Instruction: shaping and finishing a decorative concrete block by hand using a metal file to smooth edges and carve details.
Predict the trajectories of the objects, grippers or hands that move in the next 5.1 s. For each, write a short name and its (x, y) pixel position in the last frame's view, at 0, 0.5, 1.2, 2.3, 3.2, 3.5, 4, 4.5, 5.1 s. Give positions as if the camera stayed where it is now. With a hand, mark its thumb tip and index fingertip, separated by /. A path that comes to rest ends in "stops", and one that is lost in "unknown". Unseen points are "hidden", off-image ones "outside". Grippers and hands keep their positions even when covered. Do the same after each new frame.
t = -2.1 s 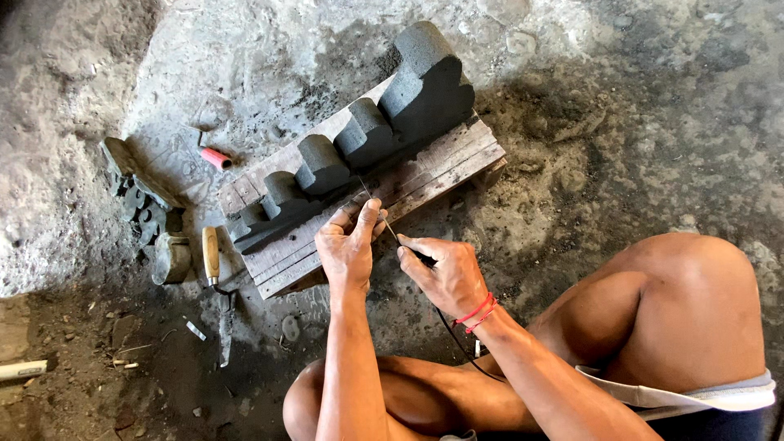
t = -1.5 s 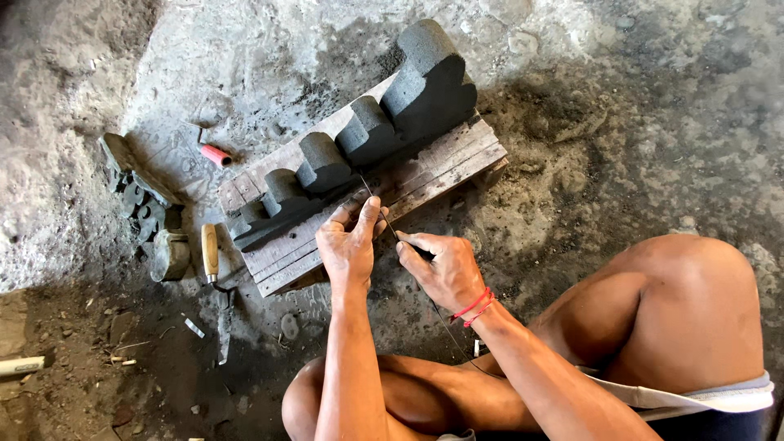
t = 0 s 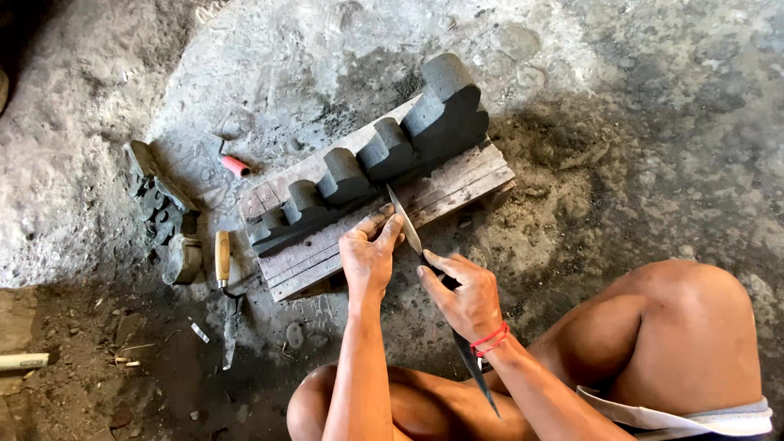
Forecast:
double-ended metal carving knife: (442, 278) (437, 277) (429, 274) (502, 346) (646, 240) (614, 282) (619, 389) (526, 264) (477, 226)
left hand: (400, 214)/(396, 209) (398, 215)/(394, 209) (390, 215)/(385, 207) (412, 247)/(412, 263) (437, 353)/(415, 325) (558, 345)/(552, 349) (519, 338)/(527, 351) (322, 393)/(325, 383) (343, 402)/(338, 357)
right hand: (422, 267)/(421, 252) (416, 266)/(415, 250) (409, 265)/(409, 251) (477, 346)/(473, 318) (605, 261)/(581, 260) (623, 317)/(592, 313) (582, 374)/(560, 343) (495, 268)/(486, 248) (458, 226)/(453, 211)

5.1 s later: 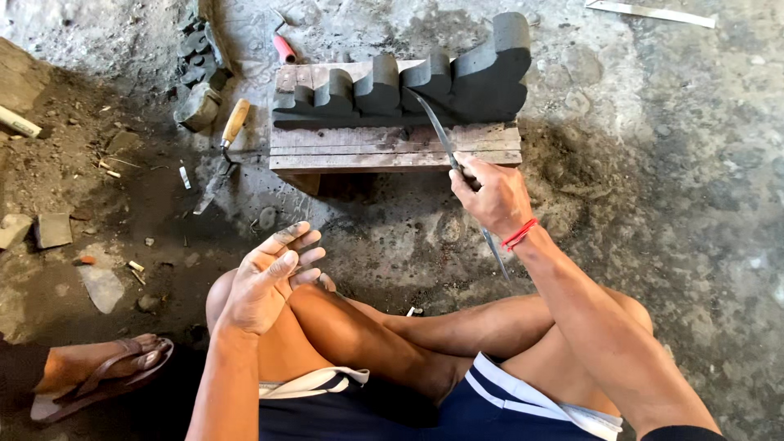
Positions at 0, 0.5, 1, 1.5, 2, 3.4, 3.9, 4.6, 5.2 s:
double-ended metal carving knife: (469, 181) (463, 184) (466, 184) (460, 184) (457, 183) (467, 180) (466, 175) (476, 172) (483, 172)
right hand: (454, 173)/(456, 159) (447, 177)/(449, 161) (450, 178)/(452, 162) (445, 175)/(447, 159) (445, 177)/(447, 157) (457, 176)/(457, 158) (456, 173)/(459, 161) (464, 171)/(465, 153) (469, 166)/(470, 153)

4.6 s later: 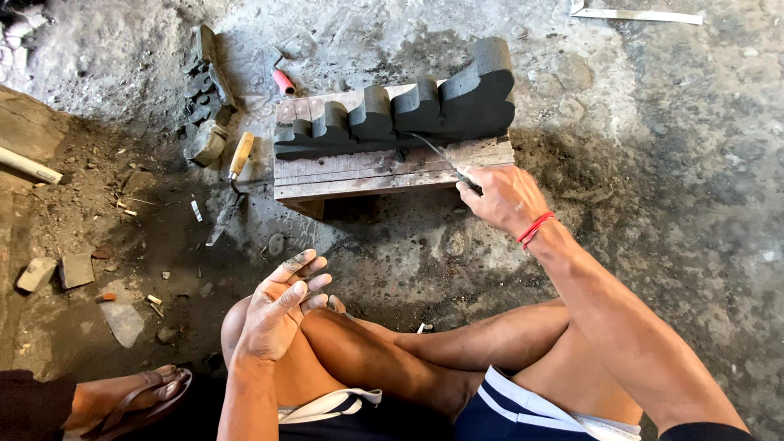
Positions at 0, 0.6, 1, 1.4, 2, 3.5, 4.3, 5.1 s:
double-ended metal carving knife: (474, 187) (481, 187) (474, 184) (479, 189) (477, 183) (486, 223) (559, 422) (666, 359)
left hand: (302, 288)/(311, 255) (303, 287)/(312, 254) (302, 288)/(311, 255) (302, 288)/(310, 255) (301, 290)/(310, 256) (304, 272)/(307, 249) (473, 435)/(482, 402) (575, 402)/(576, 390)
right hand: (462, 187)/(462, 169) (467, 182)/(467, 169) (462, 181)/(464, 169) (465, 187)/(467, 171) (463, 180)/(467, 172) (488, 247)/(476, 224) outside/(540, 424) (670, 358)/(694, 322)

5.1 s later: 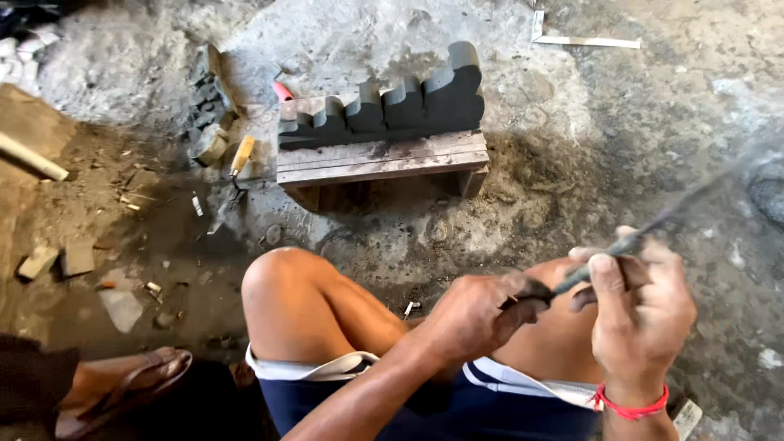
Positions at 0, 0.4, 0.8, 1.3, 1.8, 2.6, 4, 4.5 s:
double-ended metal carving knife: (603, 260) (506, 201) (499, 185) (507, 197) (398, 241) (370, 228) (355, 219) (355, 218)
left hand: (539, 303)/(541, 299) (464, 252)/(466, 232) (453, 245)/(449, 241) (415, 212)/(414, 213) (370, 166)/(375, 177) (336, 147)/(338, 163) (338, 149)/(345, 155) (337, 150)/(344, 156)
right hand: (604, 255)/(622, 233) (506, 201)/(517, 190) (490, 163)/(501, 143) (516, 175)/(508, 175) (396, 249)/(401, 230) (355, 224)/(361, 209) (348, 197)/(350, 186) (349, 196)/(350, 185)

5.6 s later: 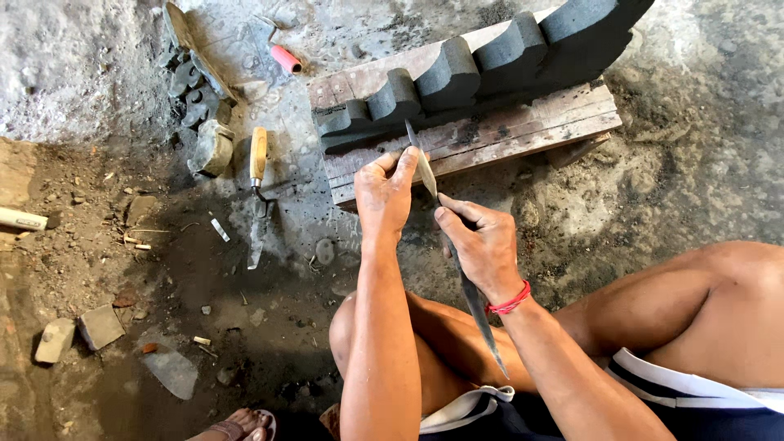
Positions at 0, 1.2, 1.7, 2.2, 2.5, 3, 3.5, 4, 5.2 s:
double-ended metal carving knife: (453, 240) (450, 219) (443, 211) (440, 208) (445, 212) (518, 272) (499, 239) (498, 236) (496, 215)
left hand: (412, 149)/(420, 153) (410, 151)/(421, 153) (408, 151)/(419, 149) (402, 155)/(407, 162) (399, 159)/(399, 157) (435, 145)/(456, 170) (462, 138)/(466, 134) stops
right hand: (442, 213)/(440, 194) (432, 207)/(428, 189) (429, 205)/(425, 190) (426, 208)/(422, 195) (429, 214)/(427, 196) (498, 262)/(489, 242) (495, 213)/(489, 194) (493, 208)/(488, 192) (483, 194)/(484, 175)

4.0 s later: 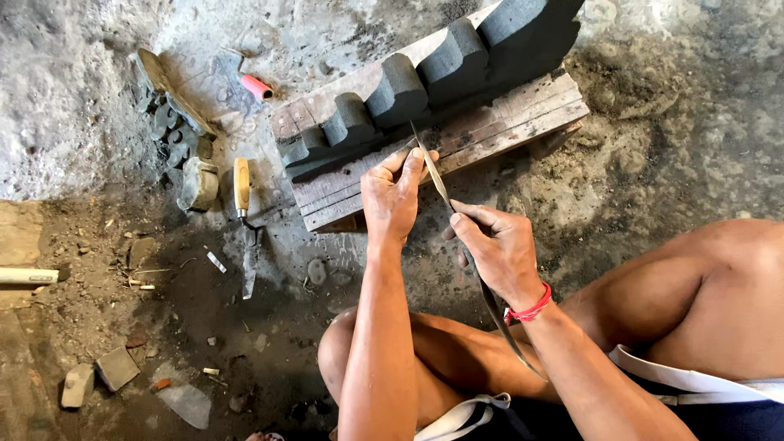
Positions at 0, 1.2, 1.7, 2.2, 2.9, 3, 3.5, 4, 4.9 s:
double-ended metal carving knife: (467, 245) (463, 224) (459, 220) (456, 212) (448, 211) (449, 211) (587, 283) (637, 221) (406, 273)
left hand: (418, 149)/(424, 143) (417, 150)/(421, 142) (414, 150)/(421, 144) (415, 152)/(413, 155) (411, 151)/(412, 155) (410, 151)/(410, 155) (516, 280)/(524, 271) (548, 321)/(551, 301) (373, 179)/(377, 179)
right hand: (457, 219)/(450, 202) (444, 206)/(443, 186) (440, 205)/(434, 193) (439, 205)/(433, 196) (434, 204)/(430, 191) (431, 206)/(431, 192) (587, 298)/(563, 270) (631, 230)/(625, 198) (403, 260)/(394, 242)

